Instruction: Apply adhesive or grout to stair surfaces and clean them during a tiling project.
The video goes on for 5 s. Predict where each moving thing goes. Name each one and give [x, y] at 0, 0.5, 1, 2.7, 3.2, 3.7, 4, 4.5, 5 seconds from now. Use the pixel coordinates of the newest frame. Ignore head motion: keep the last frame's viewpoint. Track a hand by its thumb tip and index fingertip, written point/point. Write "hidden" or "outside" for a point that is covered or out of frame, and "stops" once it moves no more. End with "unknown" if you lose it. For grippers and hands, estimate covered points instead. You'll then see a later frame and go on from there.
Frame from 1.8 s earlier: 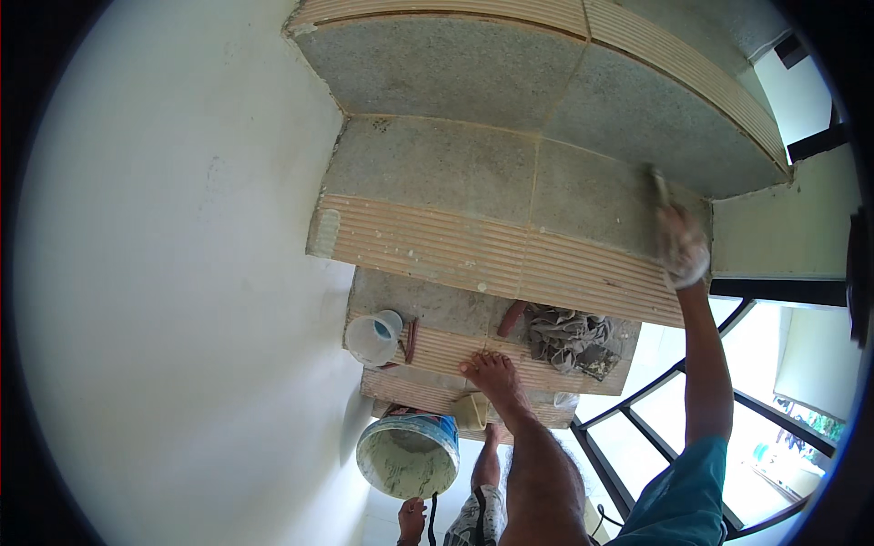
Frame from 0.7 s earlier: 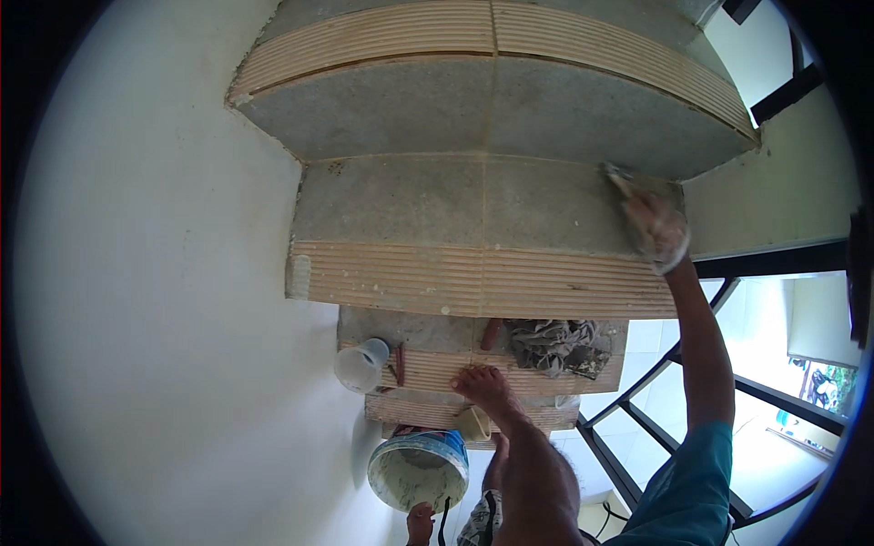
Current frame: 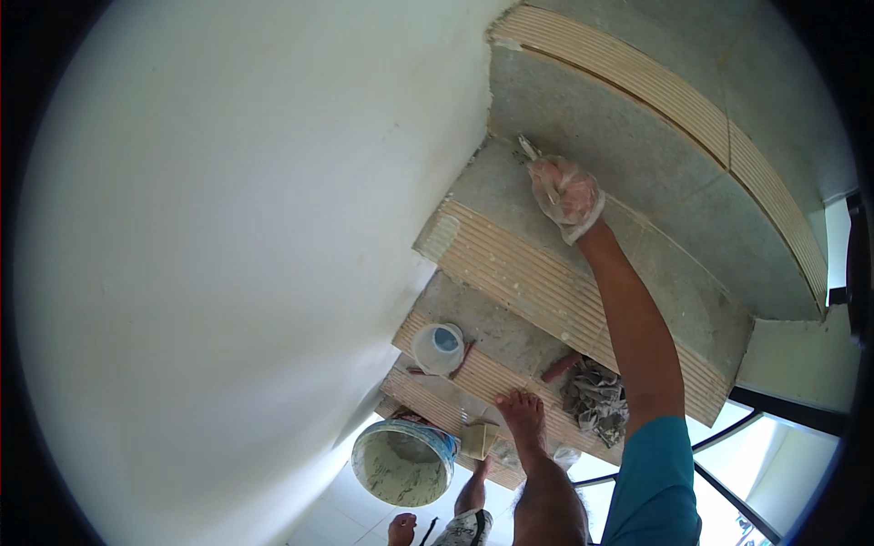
paintbrush with a pale handle: [530, 152] [535, 124] [525, 133] [541, 58] [644, 362] [692, 466] [688, 479] [692, 475] [693, 506]
left hand: [411, 519]/[411, 518] [422, 512]/[423, 510] [430, 514]/[432, 514] [425, 523]/[427, 523] [396, 485]/[394, 476] [393, 464]/[387, 461] [395, 467]/[391, 466] [399, 474]/[398, 473] [400, 479]/[397, 478]
right hand: [542, 181]/[539, 166] [544, 167]/[538, 153] [539, 165]/[532, 150] [554, 128]/[551, 103] [650, 374]/[654, 361] [717, 479]/[712, 470] [711, 488]/[706, 481] [717, 485]/[709, 480] [713, 518]/[703, 511]

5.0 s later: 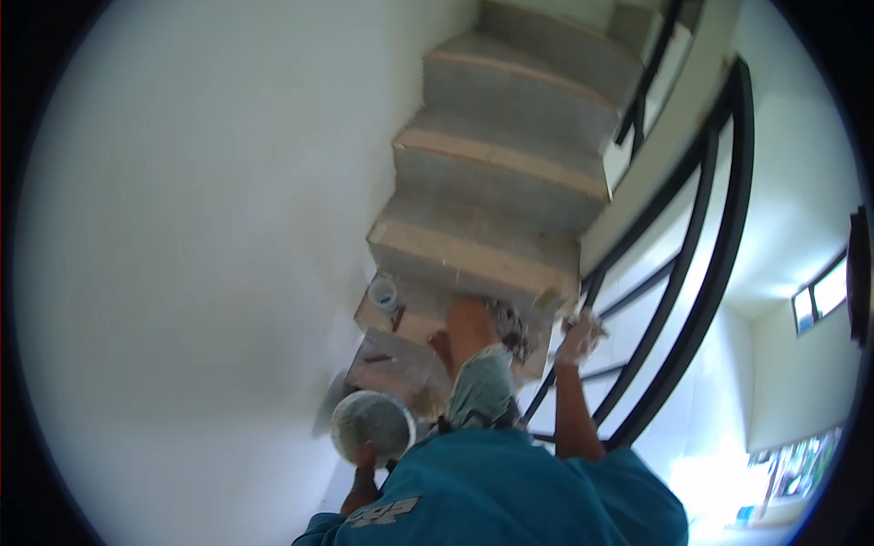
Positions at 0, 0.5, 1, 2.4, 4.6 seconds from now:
paintbrush with a pale handle: [563, 311] [586, 284] [552, 293] [527, 288] [547, 290]
left hand: [370, 446]/[368, 449] [359, 447]/[359, 449] [392, 449]/[391, 449] [379, 464]/[378, 464] [390, 444]/[389, 442]
right hand: [586, 313]/[578, 317] [593, 290]/[596, 285] [554, 308]/[554, 301] [541, 287]/[542, 289] [534, 310]/[535, 303]

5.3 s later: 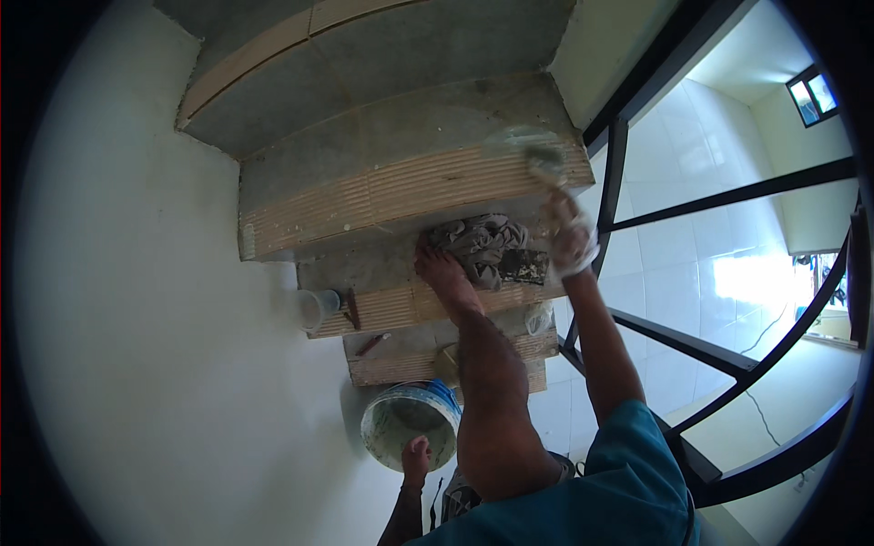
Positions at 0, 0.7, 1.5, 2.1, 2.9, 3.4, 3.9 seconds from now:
paintbrush with a pale handle: [550, 175] [541, 204] [546, 202] [550, 156] [471, 189] [502, 141] [481, 125]
right hand: [544, 215]/[543, 193] [545, 232]/[550, 217] [576, 212]/[575, 214] [569, 175]/[573, 178] [505, 183]/[515, 182] [506, 146]/[514, 135] [489, 135]/[500, 122]

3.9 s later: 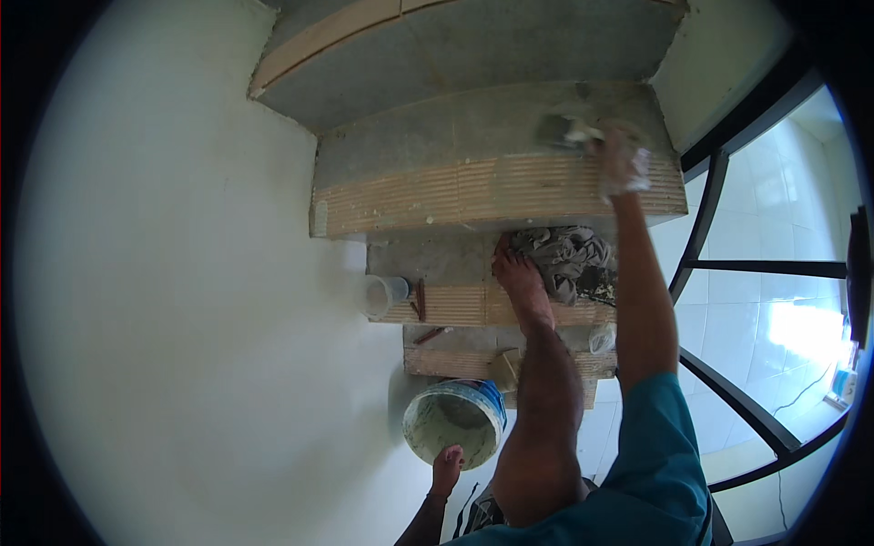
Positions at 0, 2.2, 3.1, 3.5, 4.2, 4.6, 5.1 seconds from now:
paintbrush with a pale handle: [579, 134] [587, 111] [541, 101] [581, 126] [361, 286] stops
left hand: [460, 452]/[460, 449] [457, 449]/[460, 447] [465, 451]/[468, 449] [482, 430]/[484, 428] [513, 458]/[516, 458] [523, 463]/[525, 462] [521, 465]/[525, 464]
right hand: [587, 145]/[599, 133] [591, 115]/[619, 115] [578, 127]/[574, 116] [616, 124]/[623, 106] [354, 282]/[358, 277] stops

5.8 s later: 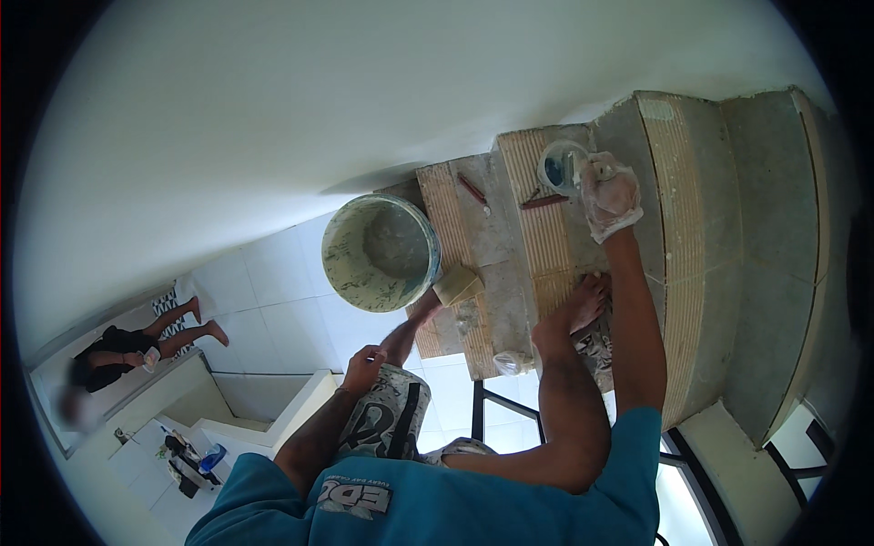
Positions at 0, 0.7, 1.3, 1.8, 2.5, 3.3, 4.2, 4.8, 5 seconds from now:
paintbrush with a pale handle: [587, 168] [629, 210] [659, 433] [677, 434] [722, 426] [721, 418] [752, 449] [729, 425] [756, 445]
left hand: [383, 354]/[381, 353] [378, 338]/[377, 335] [653, 227]/[622, 206] [673, 211]/[624, 192] [674, 214]/[631, 199] [653, 194]/[614, 186] [654, 191]/[637, 189] [664, 198]/[647, 199] [661, 192]/[645, 194]
right hand: [585, 167]/[591, 165] [664, 240]/[658, 235] [643, 451]/[649, 448] [652, 429]/[662, 430] [708, 428]/[718, 425] [711, 423]/[715, 423] [741, 447]/[741, 448] [728, 423]/[729, 427] [745, 435]/[747, 441]

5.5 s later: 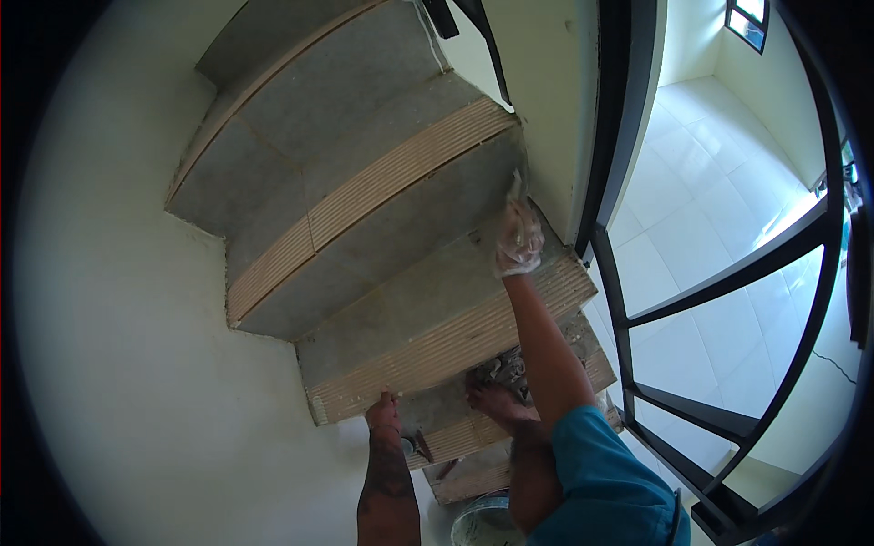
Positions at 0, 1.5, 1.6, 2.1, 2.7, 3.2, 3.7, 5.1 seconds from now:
paintbrush with a pale handle: [515, 190] [544, 251] [550, 304] [537, 303] [488, 353] [524, 316] [565, 297] [515, 309]
left hand: [385, 387]/[391, 399] [399, 379]/[407, 398] [398, 380]/[405, 400] [397, 379]/[404, 398] [399, 374]/[404, 393] [399, 376]/[404, 396] [398, 378]/[407, 393] [517, 540]/[529, 541]
right hand: [512, 214]/[515, 206] [557, 262]/[556, 253] [568, 313]/[565, 304] [545, 292]/[546, 288] [505, 341]/[499, 334] [525, 314]/[524, 309] [584, 293]/[574, 280] [530, 312]/[533, 288]

